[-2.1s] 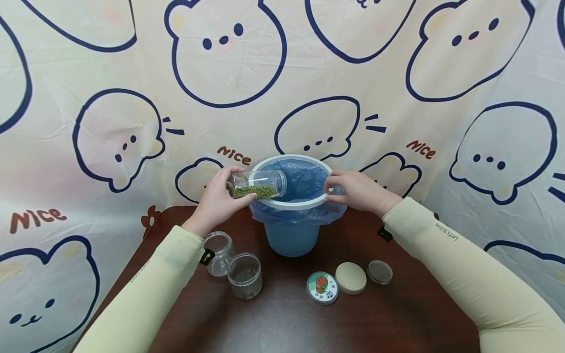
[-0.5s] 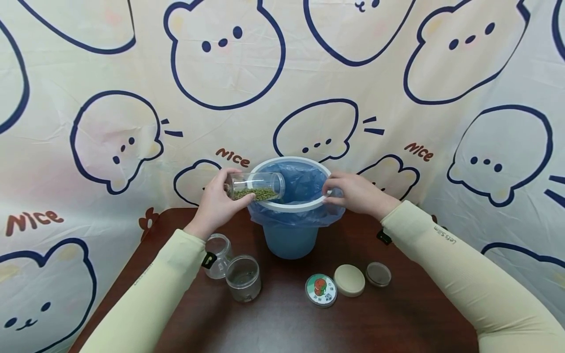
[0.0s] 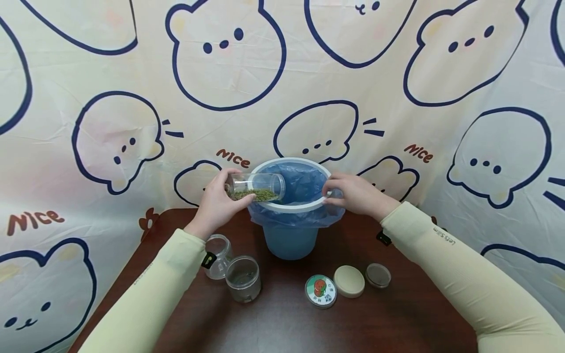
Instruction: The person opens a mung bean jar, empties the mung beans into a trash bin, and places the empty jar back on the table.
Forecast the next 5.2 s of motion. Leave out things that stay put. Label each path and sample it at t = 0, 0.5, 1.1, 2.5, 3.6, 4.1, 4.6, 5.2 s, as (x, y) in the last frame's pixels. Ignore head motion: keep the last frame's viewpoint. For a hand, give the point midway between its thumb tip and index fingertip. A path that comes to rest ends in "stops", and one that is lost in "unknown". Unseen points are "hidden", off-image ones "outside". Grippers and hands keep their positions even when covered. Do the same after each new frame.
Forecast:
left hand: (242, 185) (243, 184) (243, 183) (234, 183) (236, 177) (238, 175) (240, 172) (243, 170)

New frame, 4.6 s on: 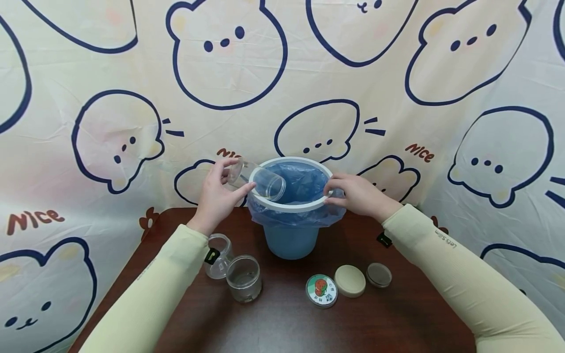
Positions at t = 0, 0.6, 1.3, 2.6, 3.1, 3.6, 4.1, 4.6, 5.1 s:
clear plastic mung bean jar: (258, 179) (259, 179) (258, 179) (261, 180) (257, 177) (252, 181) (248, 181) (244, 189) (252, 212)
left hand: (241, 172) (244, 169) (243, 168) (244, 173) (240, 176) (236, 184) (234, 191) (236, 199) (249, 221)
right hand: (319, 200) (319, 200) (319, 200) (319, 200) (319, 201) (319, 201) (320, 202) (321, 204) (333, 210)

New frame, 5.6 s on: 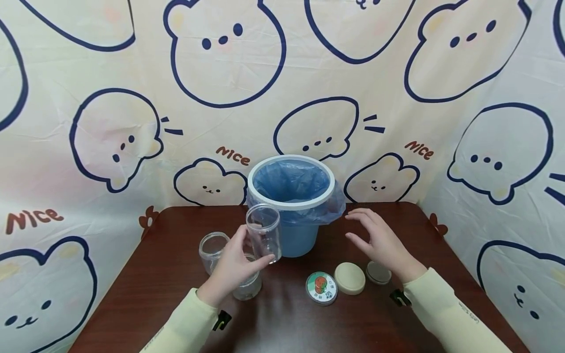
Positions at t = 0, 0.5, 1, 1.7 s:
clear plastic mung bean jar: (264, 234) (275, 262) (281, 280) (279, 289)
left hand: (261, 243) (273, 271) (278, 289) (275, 296)
right hand: (341, 228) (341, 249) (342, 268) (341, 280)

